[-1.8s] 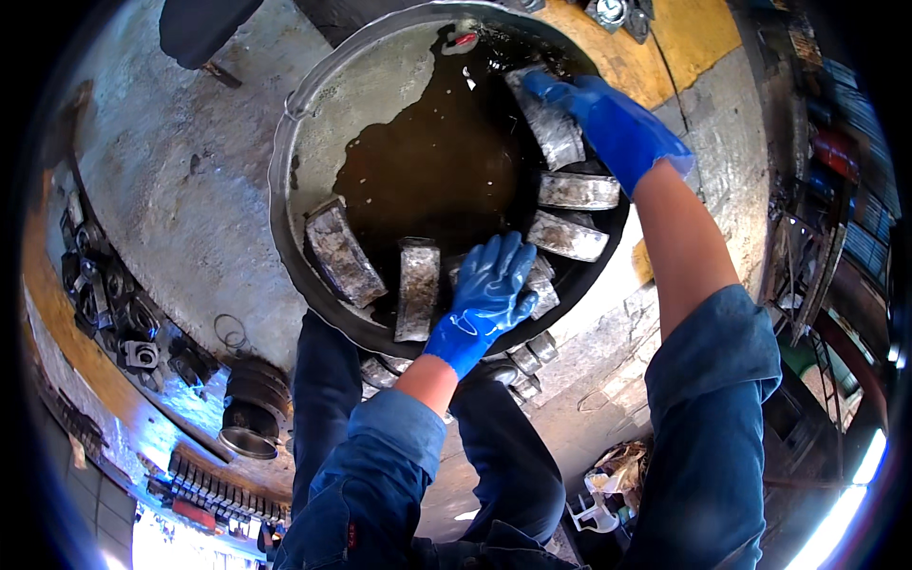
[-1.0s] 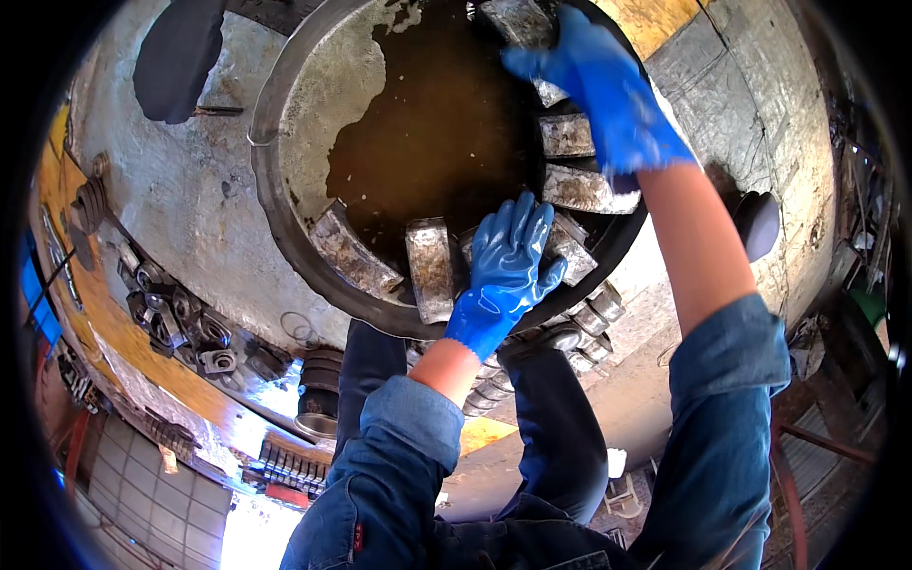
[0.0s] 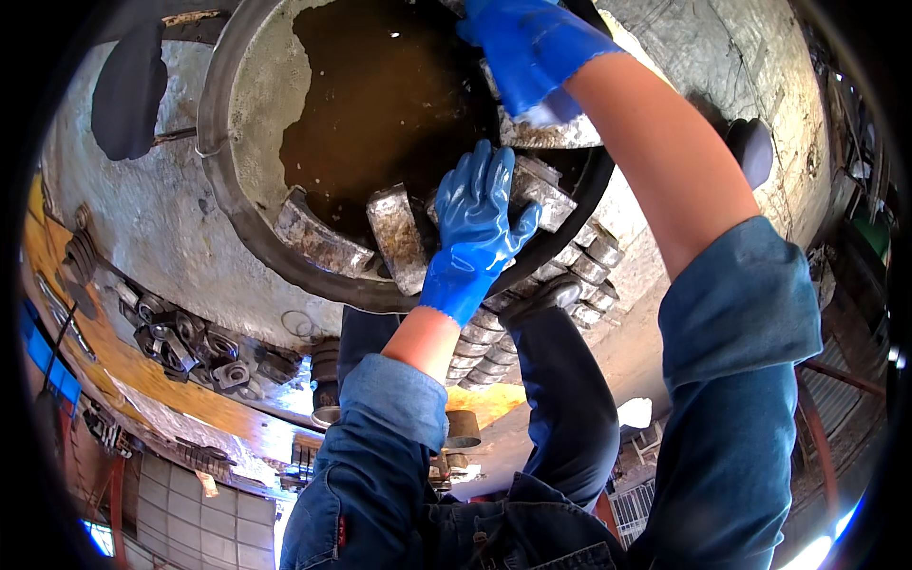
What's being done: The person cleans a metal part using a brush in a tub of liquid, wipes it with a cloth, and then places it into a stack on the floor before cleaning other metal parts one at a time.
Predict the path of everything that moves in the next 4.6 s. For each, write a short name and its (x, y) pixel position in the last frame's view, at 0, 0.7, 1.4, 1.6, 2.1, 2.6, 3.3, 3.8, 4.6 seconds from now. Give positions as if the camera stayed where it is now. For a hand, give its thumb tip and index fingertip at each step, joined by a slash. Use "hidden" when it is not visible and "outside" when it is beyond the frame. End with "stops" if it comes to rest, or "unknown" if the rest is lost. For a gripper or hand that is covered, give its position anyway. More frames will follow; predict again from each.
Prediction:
curved metal block: (543, 194) (543, 194) (534, 183) (530, 182) (528, 181) (525, 182) (521, 182) (523, 177) (538, 192)
left hand: (534, 204)/(507, 148) (534, 205)/(502, 147) (520, 194)/(500, 144) (516, 194)/(500, 145) (515, 192)/(499, 144) (513, 201)/(491, 141) (492, 201)/(467, 143) (503, 181)/(471, 138) (446, 142)/(431, 140)
right hand: (466, 17)/outside (471, 3)/outside (534, 225)/(557, 186) (541, 212)/(557, 176) (519, 200)/(542, 181) (519, 199)/(533, 190) (533, 192)/(535, 186) (530, 196)/(535, 184) (587, 278)/(601, 274)

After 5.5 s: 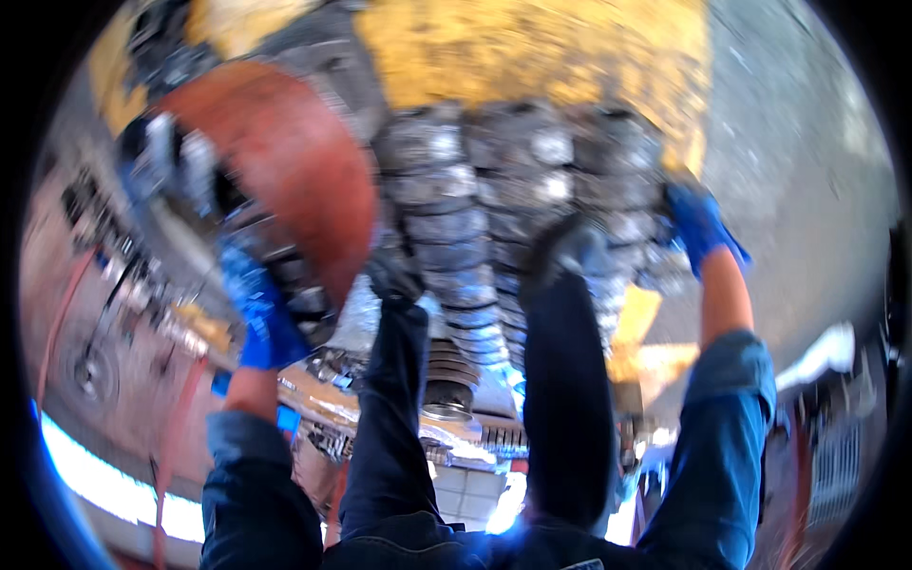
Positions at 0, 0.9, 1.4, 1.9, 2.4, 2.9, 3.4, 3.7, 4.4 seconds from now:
curved metal block: (675, 192) (477, 328) (178, 285) (211, 213) (191, 178) (190, 185) (173, 198) (160, 203) (160, 203)
left hand: (234, 247)/(228, 230) (276, 216)/(249, 208) (314, 259)/(329, 241) (273, 207)/(249, 196) (269, 211)/(251, 196) (267, 215)/(250, 200) (270, 213)/(250, 198) (269, 213)/(249, 201) (266, 222)/(247, 209)
right hand: (671, 184)/(667, 186) (433, 402)/(465, 325) (169, 332)/(175, 246) (199, 238)/(209, 185) (178, 194)/(180, 157) (176, 191)/(173, 164) (161, 201)/(158, 182) (135, 224)/(128, 197) (723, 200)/(747, 194)

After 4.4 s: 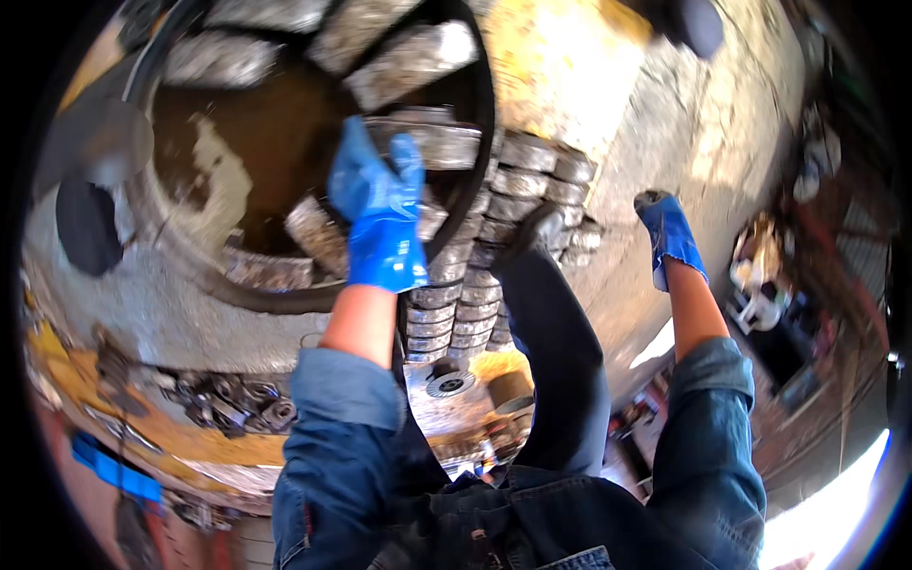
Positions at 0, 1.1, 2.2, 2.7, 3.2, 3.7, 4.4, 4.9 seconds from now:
curved metal block: hidden (574, 234) (338, 159) (356, 107) (318, 124) (321, 114) stops
curved metal block: hidden hidden hidden hidden hidden (586, 255) (571, 248) (606, 260)
left hand: (413, 137)/(359, 119) (325, 150)/(294, 128) (316, 210)/(270, 195) (315, 211)/(274, 195) (312, 214)/(274, 199) (286, 217)/(253, 203) (220, 231)/(206, 218) (217, 244)/(194, 237)
right hand: (639, 200)/(646, 199) (576, 227)/(571, 227) (379, 122)/(378, 120) (349, 70)/(355, 82) (318, 94)/(376, 91) (638, 257)/(650, 256) (562, 244)/(557, 250) (593, 289)/(606, 273)

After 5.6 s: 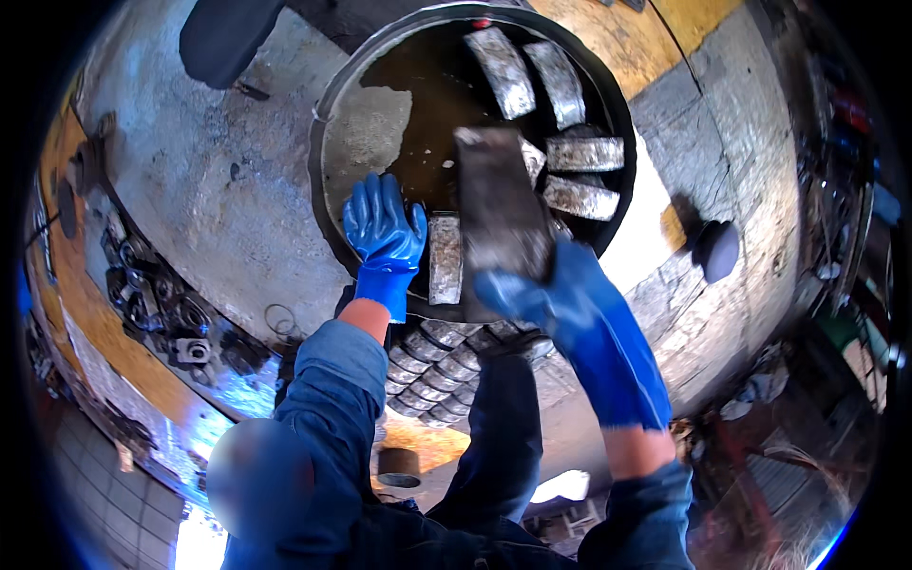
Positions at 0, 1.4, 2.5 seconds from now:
curved metal block: (502, 214) (434, 127) (434, 127)
left hand: (413, 207)/(388, 176) (439, 216)/(409, 181) (395, 385)/(388, 381)
right hand: (492, 292)/(509, 243) (589, 312)/(578, 297) (356, 451)/(389, 442)

